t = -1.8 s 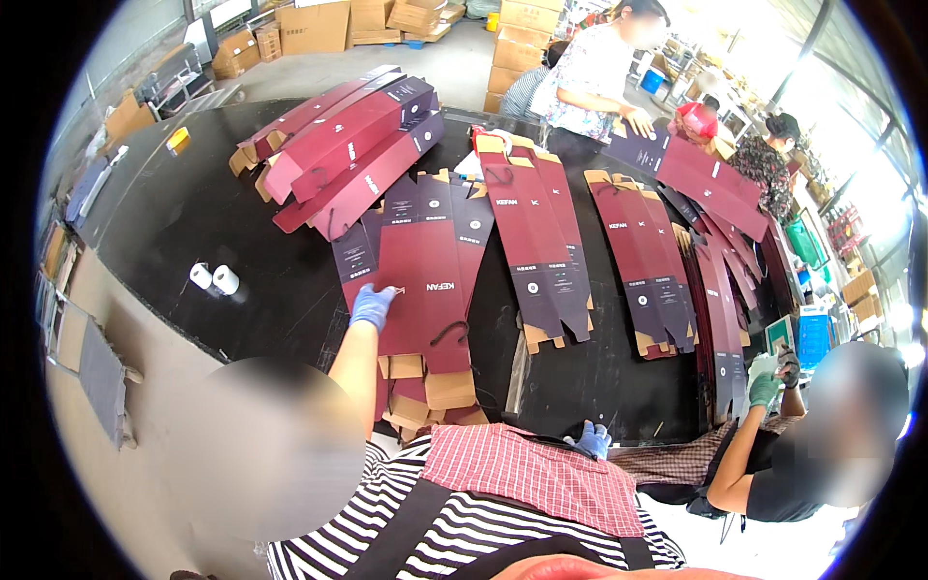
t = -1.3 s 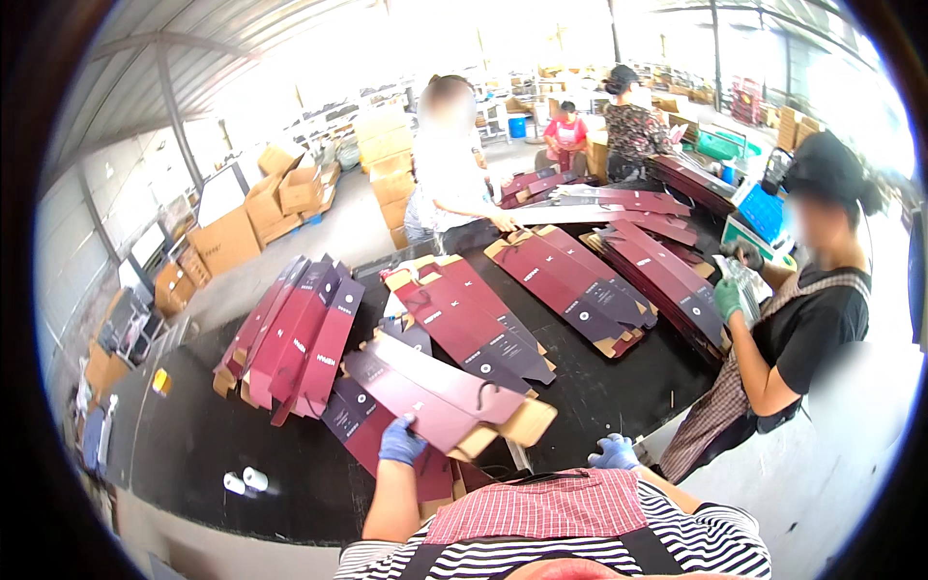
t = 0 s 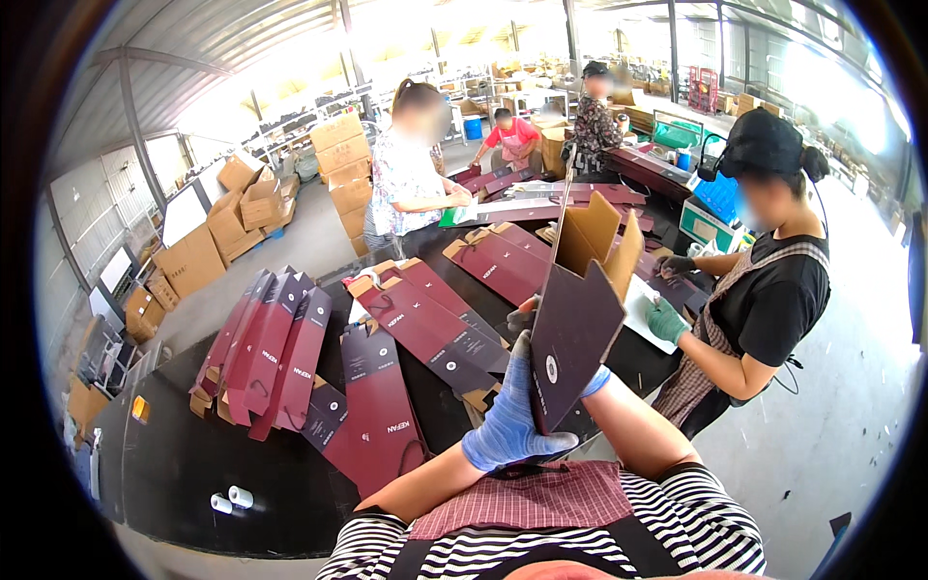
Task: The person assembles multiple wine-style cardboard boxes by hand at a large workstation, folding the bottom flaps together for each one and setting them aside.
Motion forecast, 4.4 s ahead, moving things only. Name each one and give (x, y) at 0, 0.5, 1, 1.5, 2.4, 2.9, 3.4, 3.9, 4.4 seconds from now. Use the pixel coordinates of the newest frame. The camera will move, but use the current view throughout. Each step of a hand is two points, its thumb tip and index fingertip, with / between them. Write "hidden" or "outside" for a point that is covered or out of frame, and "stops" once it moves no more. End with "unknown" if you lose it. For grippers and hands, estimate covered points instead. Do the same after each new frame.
maroon and dark purple cardboard wine box: (568, 341) (522, 342) (519, 340) (543, 357) (552, 384) (559, 383) (563, 365) (565, 369) (568, 373)
left hand: (575, 444)/(513, 335) (528, 392)/(446, 326) (538, 407)/(464, 318) (534, 408)/(481, 297) (542, 437)/(456, 304) (548, 451)/(543, 361) (546, 433)/(538, 357) (538, 440)/(536, 360) (537, 448)/(538, 370)
right hand: (548, 309)/(525, 306) (577, 317)/(538, 299) (534, 366)/(579, 259) (578, 406)/(570, 275) (595, 414)/(612, 255) (609, 369)/(608, 275) (631, 320)/(596, 299) (604, 389)/(600, 317) (617, 425)/(625, 381)

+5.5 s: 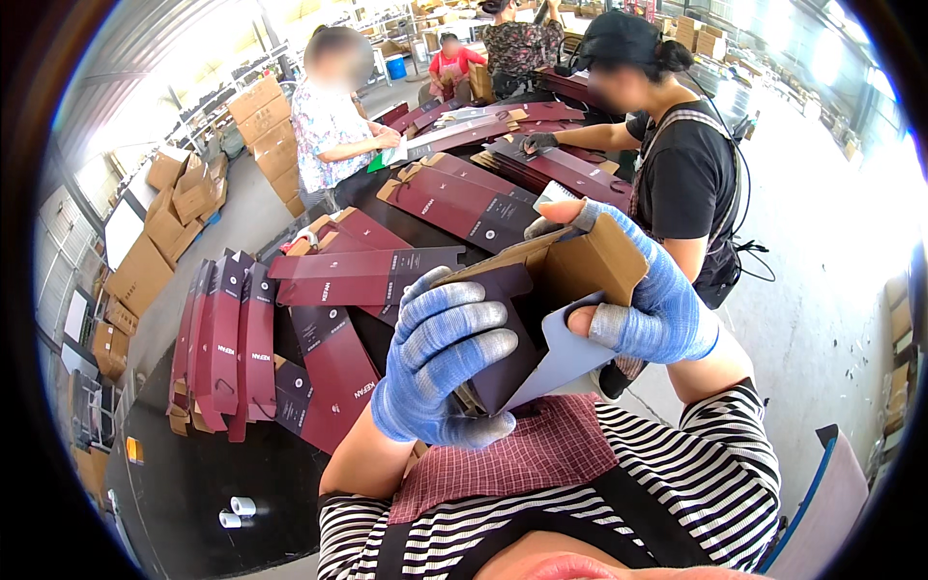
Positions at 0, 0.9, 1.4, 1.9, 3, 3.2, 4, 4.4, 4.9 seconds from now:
maroon and dark purple cardboard wine box: (539, 322) (534, 325) (540, 319) (561, 313) (564, 313) (572, 314) (577, 318) (572, 310) (560, 309)
left hand: (518, 421)/(510, 339) (542, 417)/(535, 334) (567, 385)/(567, 311) (587, 381)/(559, 294) (605, 370)/(553, 290) (608, 372)/(561, 292) (601, 383)/(553, 306) (597, 381)/(543, 297) (590, 381)/(531, 295)
right hand: (573, 324)/(543, 213) (584, 303)/(574, 196) (557, 339)/(523, 261) (581, 278)/(562, 253) (583, 281)/(581, 252) (590, 280)/(588, 257) (585, 280)/(576, 266) (573, 266)/(548, 231) (559, 292)/(537, 240)

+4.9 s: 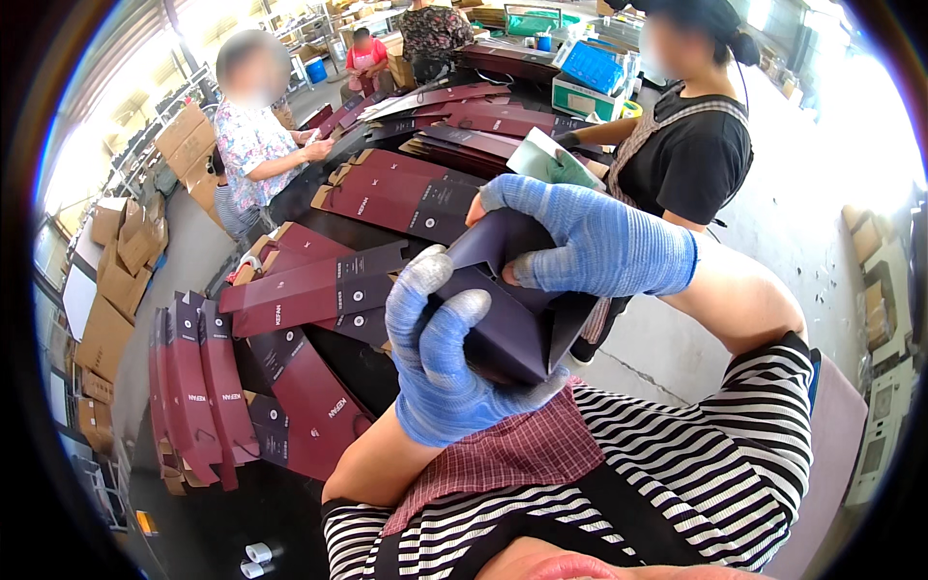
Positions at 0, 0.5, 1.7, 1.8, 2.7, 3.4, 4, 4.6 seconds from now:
maroon and dark purple cardboard wine box: (515, 297) (479, 303) (462, 309) (460, 306) (429, 314) (424, 284) (423, 248) (409, 283)
left hand: (562, 366)/(479, 292) (508, 388)/(395, 264) (488, 401)/(371, 272) (488, 398)/(369, 270) (408, 378)/(369, 307) (379, 342)/(336, 305) (407, 271)/(303, 268) (431, 403)/(379, 283)
right hand: (510, 278)/(477, 225) (636, 315)/(528, 209) (499, 381)/(461, 292) (499, 383)/(461, 282) (505, 383)/(424, 301) (498, 371)/(426, 278) (499, 368)/(423, 287) (501, 366)/(425, 295)

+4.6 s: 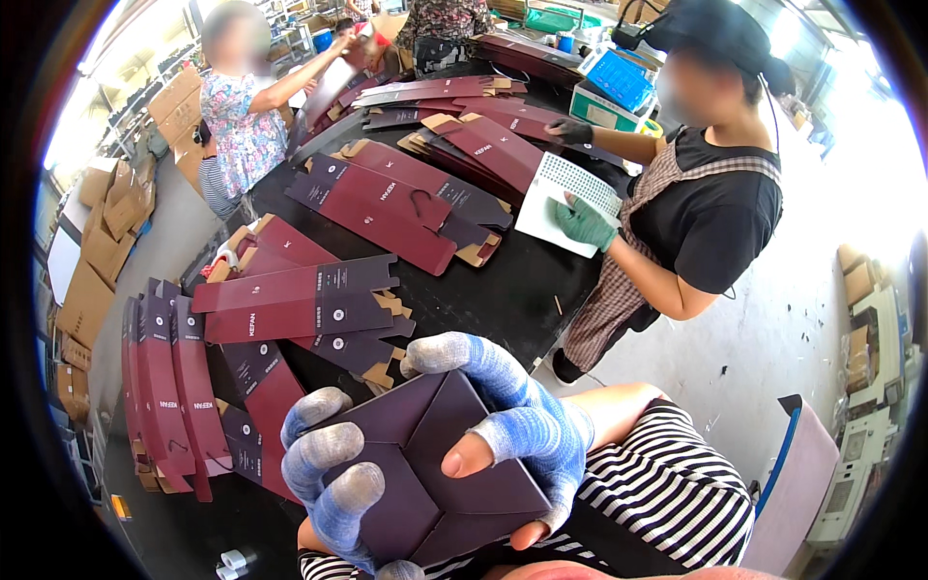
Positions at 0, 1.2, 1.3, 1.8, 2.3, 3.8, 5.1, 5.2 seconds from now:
maroon and dark purple cardboard wine box: (428, 467) (544, 288) (489, 278) (146, 377) (146, 393) (143, 383) stops
maroon and dark purple cardboard wine box: (296, 302) (296, 302) (296, 302) (296, 302) (296, 302) (297, 303) (229, 398) (237, 377)
left hand: (452, 577)/(388, 481) (454, 465)/(370, 399) (424, 466)/(330, 418) (196, 456)/(141, 447) (157, 431)/(134, 417) (286, 325)/(288, 330) (253, 457)/(238, 444) (282, 440)/(266, 423)
right hand: (530, 535)/(443, 458) (730, 265)/(695, 200) (671, 249)/(611, 189) (487, 356)/(482, 345) (535, 383)/(542, 359) (490, 361)/(495, 336) (433, 402)/(418, 351) (415, 411)/(381, 343)

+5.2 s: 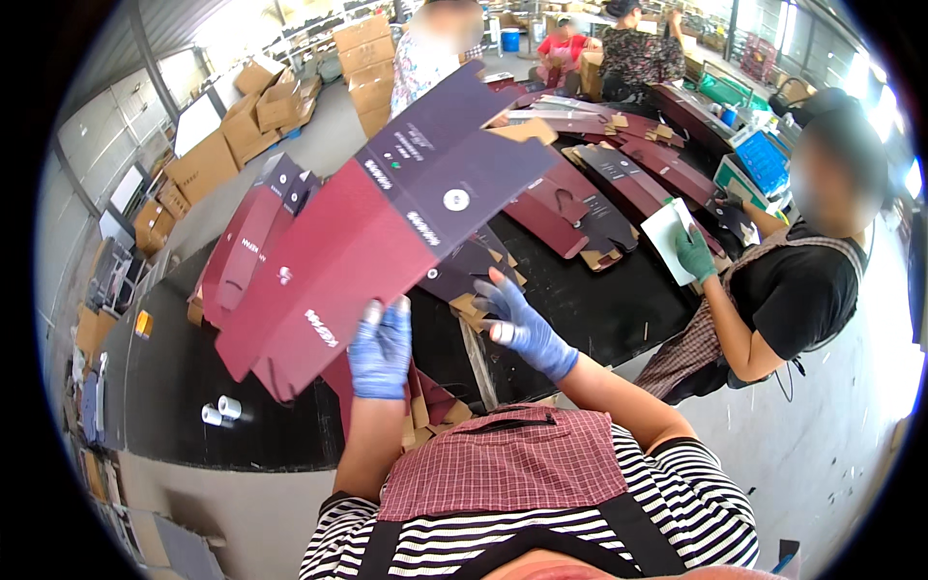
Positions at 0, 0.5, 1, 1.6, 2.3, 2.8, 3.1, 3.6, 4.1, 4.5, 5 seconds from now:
maroon and dark purple cardboard wine box: (377, 232) (595, 170) (508, 217) (523, 255) (522, 228) (542, 254) (540, 273) (517, 285) (479, 288) (489, 268) (485, 274)
left hand: (374, 305)/(367, 289) (451, 297)/(456, 241) (474, 303)/(476, 245) (505, 320)/(443, 231) (544, 296)/(450, 211) (534, 308)/(443, 161) (541, 332)/(457, 219) (535, 360)/(457, 243) (486, 360)/(385, 165) (485, 285)/(400, 144) (495, 329)/(417, 167)
right hand: (498, 328)/(495, 274) (676, 177)/(659, 143) (613, 190)/(579, 173) (561, 226)/(522, 211) (510, 280)/(613, 162) (607, 290)/(581, 144) (594, 307)/(579, 153) (583, 340)/(541, 226) (534, 352)/(509, 264) (524, 320)/(508, 244) (536, 328)/(508, 272)

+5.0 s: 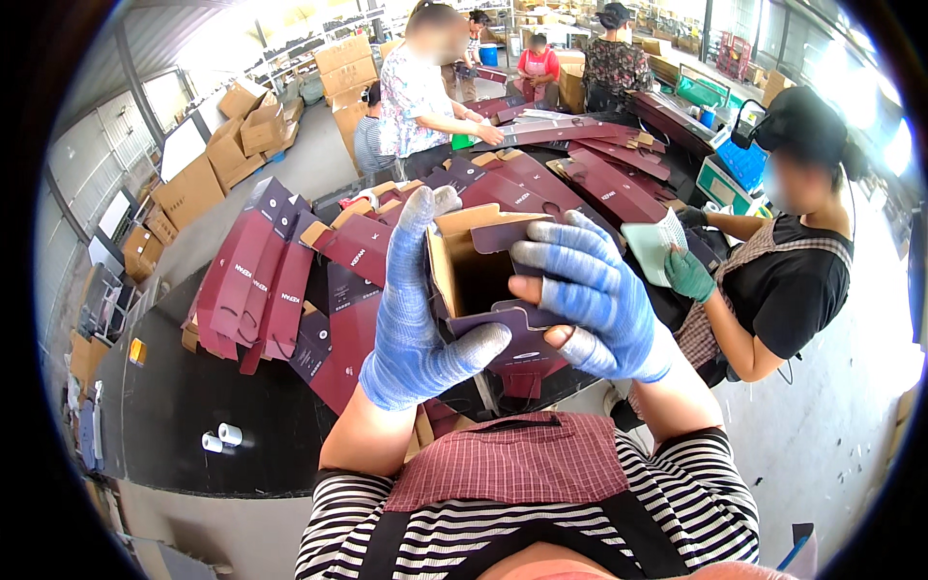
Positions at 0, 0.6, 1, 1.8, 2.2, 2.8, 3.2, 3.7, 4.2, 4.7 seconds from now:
maroon and dark purple cardboard wine box: (500, 290) (526, 298) (526, 308) (515, 282) (535, 295) (518, 289) (534, 289) stops
left hand: (512, 341)/(425, 189) (548, 356)/(438, 209) (529, 323)/(415, 220) (540, 334)/(434, 210) (527, 322)/(467, 212) (531, 332)/(437, 239) (519, 335)/(505, 274) (512, 342)/(514, 286) (514, 347)/(511, 298) (516, 331)/(518, 292)
right hand: (547, 338)/(518, 287) (559, 345)/(541, 320) (557, 345)/(556, 330) (552, 342)/(558, 311) (570, 327)/(547, 254) (558, 333)/(522, 302) (557, 358)/(544, 246) (563, 377)/(544, 228) (561, 374)/(541, 227) (560, 366)/(540, 226)

